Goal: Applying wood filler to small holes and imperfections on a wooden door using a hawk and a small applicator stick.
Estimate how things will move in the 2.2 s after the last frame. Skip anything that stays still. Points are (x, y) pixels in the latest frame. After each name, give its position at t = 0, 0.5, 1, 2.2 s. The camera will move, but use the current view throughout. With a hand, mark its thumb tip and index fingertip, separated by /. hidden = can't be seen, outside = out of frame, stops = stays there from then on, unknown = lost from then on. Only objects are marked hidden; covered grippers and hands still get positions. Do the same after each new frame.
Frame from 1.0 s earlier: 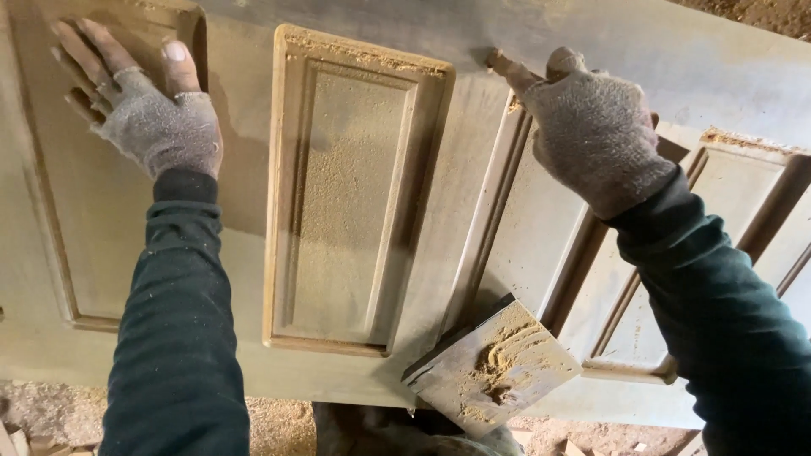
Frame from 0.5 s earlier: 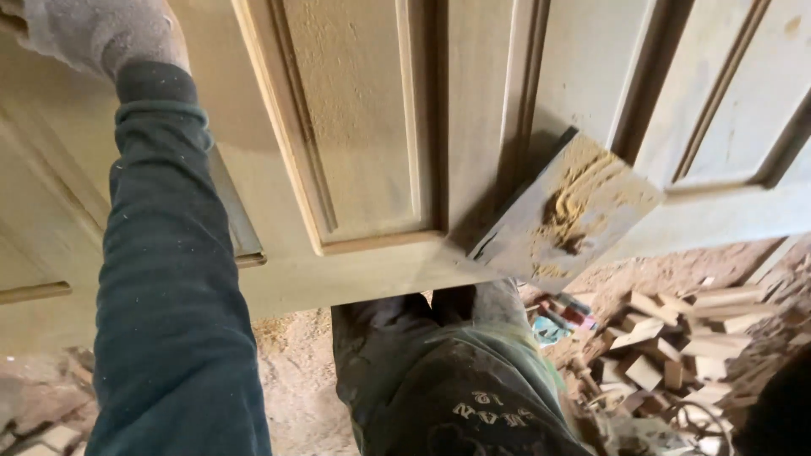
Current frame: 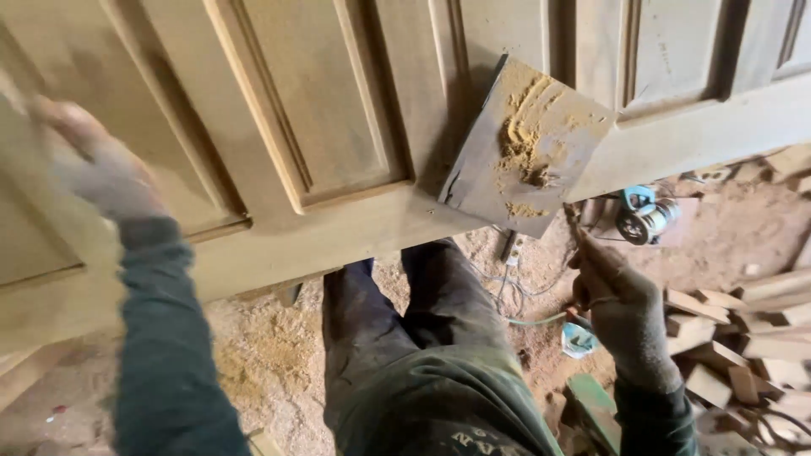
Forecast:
small applicator stick: (573, 220) (397, 214) (297, 155) outside
left hand: (71, 112)/(44, 99) (242, 102)/(171, 40) outside outside
right hand: (578, 274)/(573, 239) (426, 253)/(407, 219) (318, 196)/(299, 152) outside

